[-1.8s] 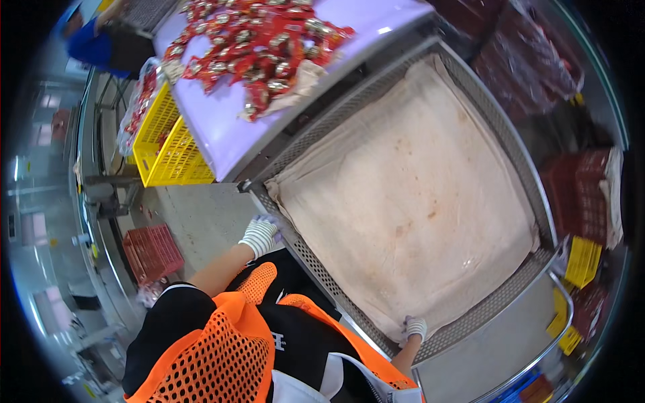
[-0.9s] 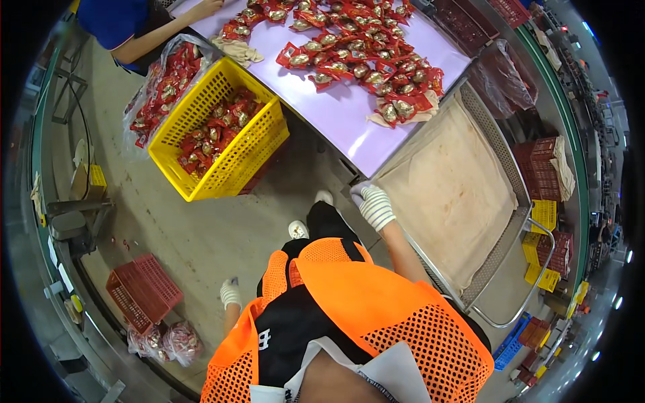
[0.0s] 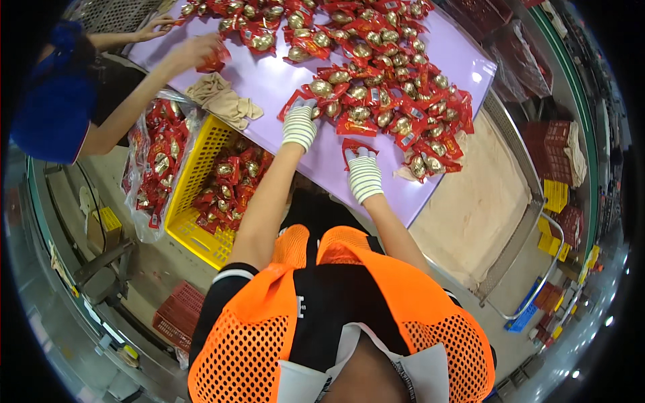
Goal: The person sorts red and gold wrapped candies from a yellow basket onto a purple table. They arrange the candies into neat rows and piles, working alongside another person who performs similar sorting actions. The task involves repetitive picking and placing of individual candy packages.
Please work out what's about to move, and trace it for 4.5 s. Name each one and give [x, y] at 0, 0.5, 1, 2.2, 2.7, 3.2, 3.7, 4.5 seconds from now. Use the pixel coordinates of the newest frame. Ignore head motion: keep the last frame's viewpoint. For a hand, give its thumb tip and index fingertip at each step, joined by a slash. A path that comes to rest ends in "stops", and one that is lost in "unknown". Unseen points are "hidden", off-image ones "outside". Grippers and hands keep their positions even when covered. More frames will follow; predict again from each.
red and gold candy packet: [297, 107] [309, 150] [309, 150] [309, 150] [314, 141] [317, 131] [373, 156] [398, 212]
red and gold candy packet: [359, 152] [329, 162] [329, 162] [329, 162] [329, 156] [331, 150] [384, 179] hidden
red and gold candy packet: hidden hidden [345, 122] [336, 178] [335, 176] [335, 166] [374, 189] [390, 227]
red and gold candy packet: [359, 117] [359, 117] [380, 188] [358, 178] [354, 189] [353, 176] [392, 204] [400, 235]
red and gold candy packet: hidden hidden hidden [380, 204] [375, 192] [374, 185] [408, 215] hidden
red and gold candy packet: hidden hidden hidden [406, 206] [394, 207] [391, 198] [424, 223] [421, 246]
left hand: [320, 125]/[316, 109] [328, 134]/[332, 119] [334, 134]/[343, 116] [383, 194]/[385, 190] [326, 190]/[340, 163] [319, 172]/[337, 154] [360, 193]/[384, 175] [390, 235]/[391, 221]
right hand: [351, 170]/[350, 153] [348, 150]/[358, 134] [388, 186]/[397, 185] [394, 216]/[411, 201] [348, 207]/[366, 185] [348, 196]/[365, 176] [390, 222]/[403, 203] [398, 250]/[401, 233]

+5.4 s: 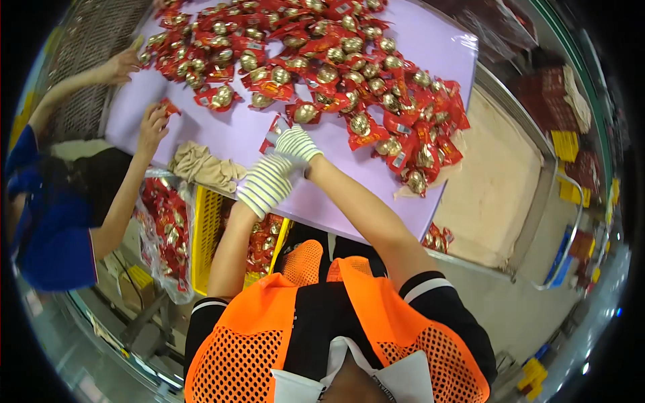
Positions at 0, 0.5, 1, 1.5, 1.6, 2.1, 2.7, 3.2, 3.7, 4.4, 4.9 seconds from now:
red and gold candy packet: [276, 136] [292, 130] [289, 177] [298, 197] [298, 197] [298, 197] [298, 197] [289, 191] [289, 192] [304, 196] [307, 182]
red and gold candy packet: hidden [329, 104] [329, 104] [335, 155] [339, 196] [318, 203] [318, 203] [314, 186] [313, 196] [321, 201] [320, 187]
red and gold candy packet: [362, 127] [362, 127] [360, 135] [374, 185] [373, 198] [342, 217] [342, 217] [328, 204] [329, 204] [338, 221] [336, 206]
red and gold candy packet: [326, 77] [326, 77] [326, 77] [326, 77] [326, 77] [325, 80] [347, 120] [338, 220] [338, 220] [358, 222] [360, 211]
red and gold candy packet: hidden hidden hidden [353, 111] [353, 111] [353, 109] [411, 217] [358, 221] [358, 221] [379, 221] [381, 213]
red and gold candy packet: hidden hidden hidden hidden hidden hidden hidden [374, 227] [378, 225] [399, 222] [393, 221]
left hand: [293, 172]/[299, 165] [318, 150]/[315, 135] [311, 200]/[310, 185] [326, 145]/[323, 138] [331, 185]/[331, 176] [317, 94]/[338, 79] [346, 115]/[349, 103] [336, 205]/[333, 181] [327, 233]/[331, 206] [326, 236]/[335, 212] [318, 214]/[330, 194]
right hand: [276, 153]/[272, 145] [416, 117]/[421, 95] [367, 134]/[357, 126] [375, 184]/[386, 193] [372, 198]/[383, 204] [336, 128]/[341, 108] [401, 221]/[417, 198] [366, 201]/[363, 179] [346, 124]/[344, 116] [362, 243]/[372, 219] [357, 226]/[366, 203]

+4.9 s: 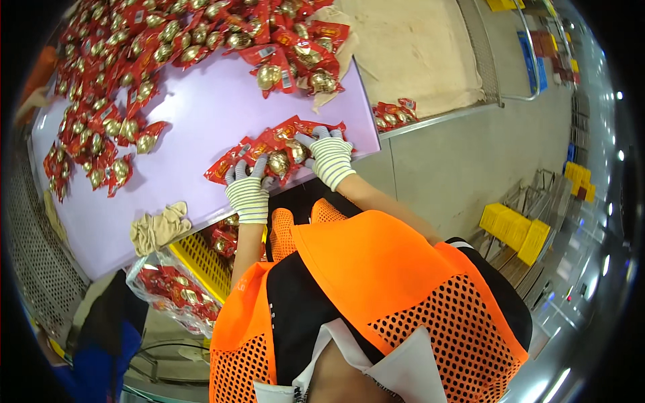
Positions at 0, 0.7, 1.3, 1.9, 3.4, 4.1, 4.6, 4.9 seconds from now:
red and gold candy packet: [226, 169] [394, 71] [348, 94] hidden hidden hidden hidden hidden
red and gold candy packet: [249, 159] [383, 80] [348, 110] hidden hidden hidden hidden hidden
red and gold candy packet: [277, 161] [393, 94] [362, 119] hidden hidden hidden hidden hidden
red and gold candy packet: [295, 150] [420, 93] [380, 109] hidden hidden hidden hidden hidden
red and gold candy packet: [313, 136] [434, 91] [392, 98] hidden hidden hidden hidden hidden
red and gold candy packet: [334, 133] [445, 86] [398, 95] hidden hidden hidden hidden hidden
red and gold candy packet: hidden hidden hidden hidden [193, 148] [264, 175] stops
red and gold candy packet: hidden hidden hidden hidden [229, 111] [295, 156] stops
red and gold candy packet: hidden hidden hidden hidden [149, 168] [143, 161] [288, 128] [300, 141]
red and gold candy packet: hidden hidden hidden hidden hidden hidden [334, 93] [339, 146]
left hand: [268, 181]/[262, 157] [403, 107]/[401, 86] [359, 127]/[352, 111] [406, 122]/[402, 110] [217, 151]/[210, 134] [165, 163]/[148, 152] [313, 143]/[315, 131] [324, 169]/[317, 143]
right hand: [308, 163]/[299, 137] [431, 104]/[423, 81] [384, 117]/[373, 104] [387, 85]/[384, 78] [250, 125]/[234, 109] [171, 140]/[153, 126] [333, 82]/[325, 66] [337, 137]/[331, 121]

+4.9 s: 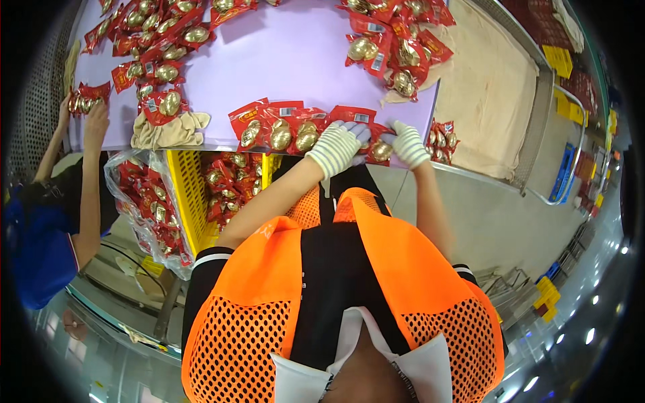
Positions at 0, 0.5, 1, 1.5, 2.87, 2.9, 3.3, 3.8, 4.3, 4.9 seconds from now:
red and gold candy packet: [250, 129] [252, 120] [255, 104] [251, 103] [391, 95] [390, 95] hidden hidden hidden hidden
red and gold candy packet: [281, 132] [284, 130] [287, 108] [283, 105] [406, 107] [406, 107] hidden hidden hidden hidden
red and gold candy packet: [307, 134] [309, 136] [307, 122] [303, 119] [416, 121] [416, 121] hidden hidden hidden hidden
red and gold candy packet: [339, 135] [336, 137] [333, 126] [327, 125] [425, 124] [426, 124] hidden hidden hidden hidden
red and gold candy packet: [352, 123] [355, 128] [353, 120] [351, 114] [434, 118] [433, 118] hidden hidden hidden hidden
red and gold candy packet: [381, 148] [382, 128] [377, 118] [373, 114] [445, 119] [445, 118] [442, 116] hidden hidden hidden
red and gold candy packet: hidden hidden hidden hidden hidden hidden hidden hidden [232, 34] [222, 93]
red and gold candy packet: hidden hidden hidden hidden hidden hidden hidden hidden [264, 10] [263, 83]
left hand: [358, 160]/[366, 134] [293, 156]/[294, 123] [292, 137]/[303, 111] [279, 130]/[294, 110] [402, 126]/[406, 112] [402, 127]/[406, 112] [446, 144]/[442, 134] outside [274, 55]/[262, 30] [253, 107]/[241, 90]
right hand: [384, 139]/[386, 122] [337, 161]/[342, 129] [330, 146]/[337, 121] [341, 131]/[332, 117] [430, 133]/[425, 117] [430, 132]/[426, 117] [447, 115]/[449, 103] outside [278, 41]/[283, 21] [303, 75]/[302, 60]

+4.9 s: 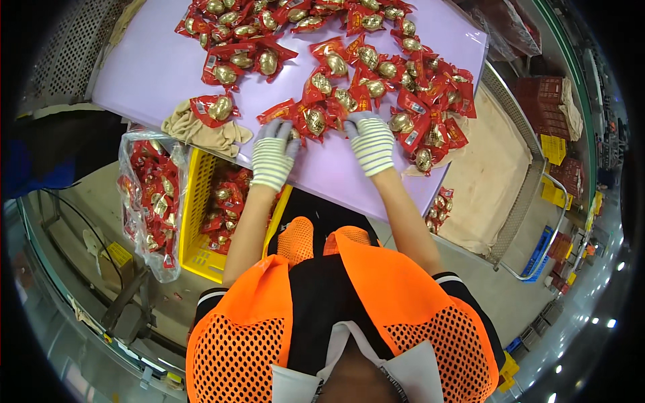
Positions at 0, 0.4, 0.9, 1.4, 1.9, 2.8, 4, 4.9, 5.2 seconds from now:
red and gold candy packet: [277, 118] [288, 155] [287, 162] [287, 162] [287, 162] [288, 151] [288, 157] stops
red and gold candy packet: [313, 122] [313, 122] [309, 158] [317, 173] [317, 173] [311, 158] [308, 167] stops
red and gold candy packet: hidden [352, 124] [369, 168] [350, 178] [350, 178] [350, 178] [353, 176] [231, 215] hidden
red and gold candy packet: [319, 86] [319, 86] [319, 86] [319, 86] [372, 182] [361, 191] stops
red and gold candy packet: [347, 101] [347, 101] [347, 101] [343, 100] [409, 186] [373, 194] [373, 184] stops
red and gold candy packet: hidden hidden hidden hidden hidden [408, 177] [396, 196] [393, 204] [393, 204]
red and gold candy packet: hidden hidden hidden hidden hidden hidden hidden [366, 60] [401, 126]
left hand: [293, 141]/[288, 122] [312, 171]/[304, 149] [322, 184]/[326, 174] [308, 86]/[315, 72] [363, 185]/[371, 184] [313, 195]/[323, 177] [333, 203]/[351, 178] [231, 208]/[226, 215] [306, 201]/[314, 192]
right hand: [346, 128]/[349, 115] [346, 122]/[355, 113] [371, 160]/[375, 156] [330, 111]/[344, 97] [400, 195]/[407, 175] [395, 181]/[406, 163] [352, 208]/[359, 183] [379, 70]/[379, 63] [415, 128]/[407, 120]

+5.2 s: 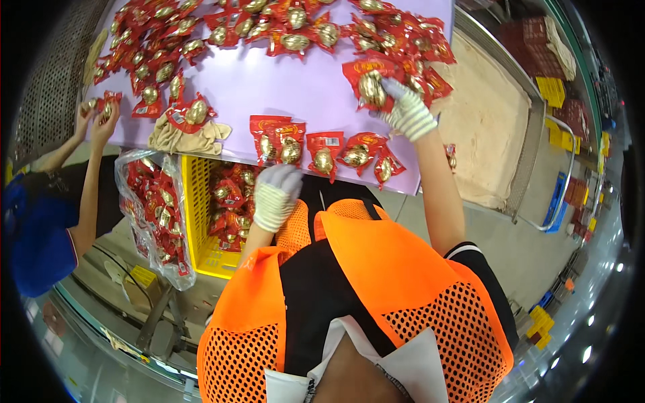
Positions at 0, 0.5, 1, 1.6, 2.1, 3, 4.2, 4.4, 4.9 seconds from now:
red and gold candy packet: [266, 143] [266, 143] [266, 143] [266, 143] [260, 133] [258, 132] [460, 127] [429, 116] [403, 116]
red and gold candy packet: [289, 147] [289, 147] [289, 147] [285, 139] [280, 139] [279, 138] [463, 139] [433, 126] [406, 126]
red and gold candy packet: [324, 157] [340, 147] [335, 144] [320, 144] [312, 155] [314, 152] [485, 156] [465, 139] [445, 136]
red and gold candy packet: [358, 154] [358, 154] [358, 154] [331, 140] [326, 156] [321, 158] [472, 163] [445, 143] [422, 143]
red and gold candy packet: [386, 167] [386, 167] [382, 155] [379, 165] [371, 160] [346, 155] [481, 163] [458, 142] [437, 141]
red and gold candy packet: [372, 86] [401, 175] [407, 160] [401, 169] [395, 159] [370, 154] [491, 170] [469, 147] [450, 141]
left hand: [295, 182]/[299, 171] [326, 173]/[339, 151] [335, 159]/[341, 148] [305, 172]/[314, 149] [292, 174]/[293, 138] [285, 169]/[292, 141] [455, 160]/[467, 142] [432, 148]/[435, 128] [408, 151]/[406, 132]
right hand: [386, 84]/[378, 78] [408, 174]/[407, 165] [358, 186]/[369, 153] [320, 169]/[318, 145] [365, 175]/[367, 151] [328, 178]/[333, 151] [468, 177]/[472, 158] [448, 154]/[448, 138] [428, 156]/[429, 139]

